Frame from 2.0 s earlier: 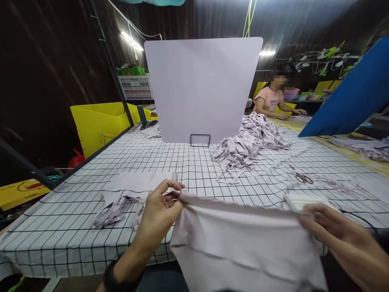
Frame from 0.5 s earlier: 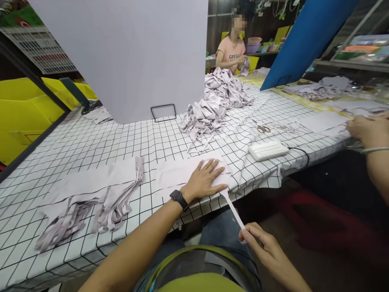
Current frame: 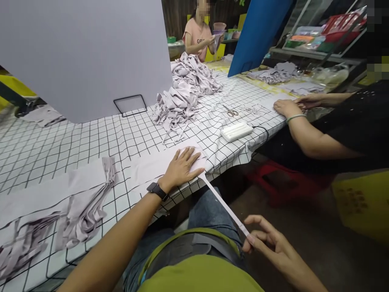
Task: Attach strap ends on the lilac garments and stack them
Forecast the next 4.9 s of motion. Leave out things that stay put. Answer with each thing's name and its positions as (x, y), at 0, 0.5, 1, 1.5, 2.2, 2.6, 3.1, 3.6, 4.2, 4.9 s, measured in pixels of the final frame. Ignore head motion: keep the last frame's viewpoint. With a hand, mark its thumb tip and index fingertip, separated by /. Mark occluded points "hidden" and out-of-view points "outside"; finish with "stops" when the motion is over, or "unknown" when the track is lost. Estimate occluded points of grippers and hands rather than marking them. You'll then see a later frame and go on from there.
small orange thread snips: hidden hidden hidden (201, 178) (195, 169) (196, 168) (196, 169) hidden hidden hidden
left hand: (203, 170)/(200, 155) (196, 166)/(200, 161) (192, 185)/(192, 191) (184, 166)/(187, 168) (185, 160)/(187, 165) (185, 160)/(187, 165) (184, 160)/(187, 165) (185, 165)/(188, 169) (163, 182)/(166, 171) (168, 184)/(169, 172)
right hand: (246, 232)/(238, 229) (219, 195)/(213, 197) (190, 192)/(189, 201) (192, 164)/(195, 177) (188, 157)/(192, 167) (189, 156)/(193, 166) (189, 157)/(193, 167) (187, 161)/(194, 169) (161, 212)/(163, 214) (180, 224)/(177, 223)

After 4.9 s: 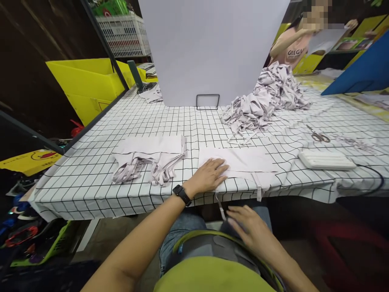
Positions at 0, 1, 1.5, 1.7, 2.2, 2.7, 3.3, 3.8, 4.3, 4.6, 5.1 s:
small orange thread snips: hidden hidden hidden hidden (241, 209) (236, 194) (231, 180) (231, 172) (232, 173) (234, 172) hidden
left hand: (226, 178)/(229, 168) (230, 182)/(228, 167) (229, 181)/(229, 167) (228, 176)/(233, 168) (231, 188)/(235, 192) (230, 186)/(231, 192) (221, 165)/(224, 168) (223, 166)/(225, 171) (221, 167)/(222, 174) (222, 168)/(221, 175) (209, 168)/(218, 167)
right hand: (229, 219)/(223, 216) (247, 241)/(253, 263) unknown

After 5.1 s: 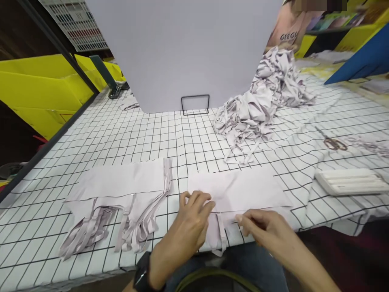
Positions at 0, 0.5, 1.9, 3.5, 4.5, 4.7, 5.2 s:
lilac strappy garment: (238, 203) (237, 197) (115, 287) (127, 187) (123, 185) stops
lilac strappy garment: hidden hidden hidden hidden (255, 106) (255, 106) (261, 99)
left hand: (203, 212)/(215, 209) (198, 178)/(197, 175) outside (74, 218)/(76, 216) (165, 199)/(174, 203) (216, 159)/(226, 159) (244, 143)/(251, 140)
right hand: (238, 209)/(248, 228) (264, 167)/(272, 173) (157, 237)/(168, 217) (123, 190)/(123, 181) (238, 155)/(235, 156) (254, 134)/(252, 135) (262, 102)/(258, 111)

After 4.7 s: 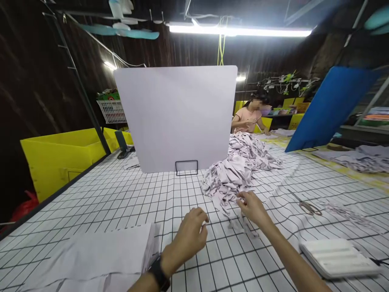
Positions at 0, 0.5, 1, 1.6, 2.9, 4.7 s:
lilac strappy garment: (234, 170) (234, 168) (270, 261) (223, 290) outside (346, 275)
left hand: (201, 226)/(210, 226) (226, 208)/(231, 205) (238, 266)/(233, 269) (192, 265)/(187, 262) outside (195, 282)/(213, 241)
right hand: (236, 198)/(235, 198) (234, 172)/(234, 178) (259, 196)/(261, 209) (222, 253)/(228, 252) (181, 281)/(181, 284) unknown

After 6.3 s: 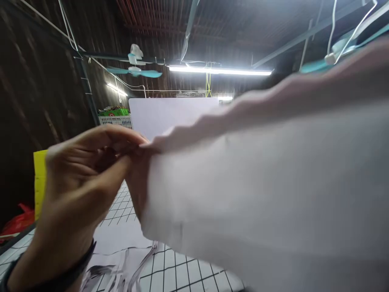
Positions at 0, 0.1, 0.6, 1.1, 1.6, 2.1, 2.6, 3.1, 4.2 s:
lilac strappy garment: (267, 191) (229, 240) (214, 237) (214, 237) (213, 231) (216, 233) (211, 231) (207, 226) (210, 225)
left hand: (146, 158)/(149, 149) (164, 182)/(168, 183) (199, 204)/(204, 206) (217, 199)/(220, 199) (228, 210)/(225, 205) (225, 207)/(223, 201) (223, 207)/(218, 202) (231, 228)/(238, 220) (186, 214)/(187, 217)

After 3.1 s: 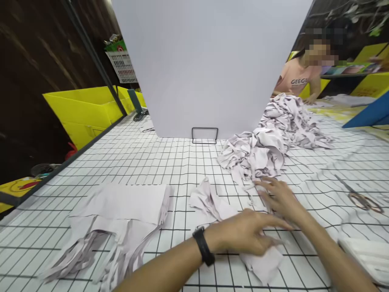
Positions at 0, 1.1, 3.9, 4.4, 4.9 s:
left hand: (275, 242)/(293, 236) (203, 193)/(203, 196) unknown
right hand: (261, 191)/(255, 185) (276, 222)/(270, 221) unknown

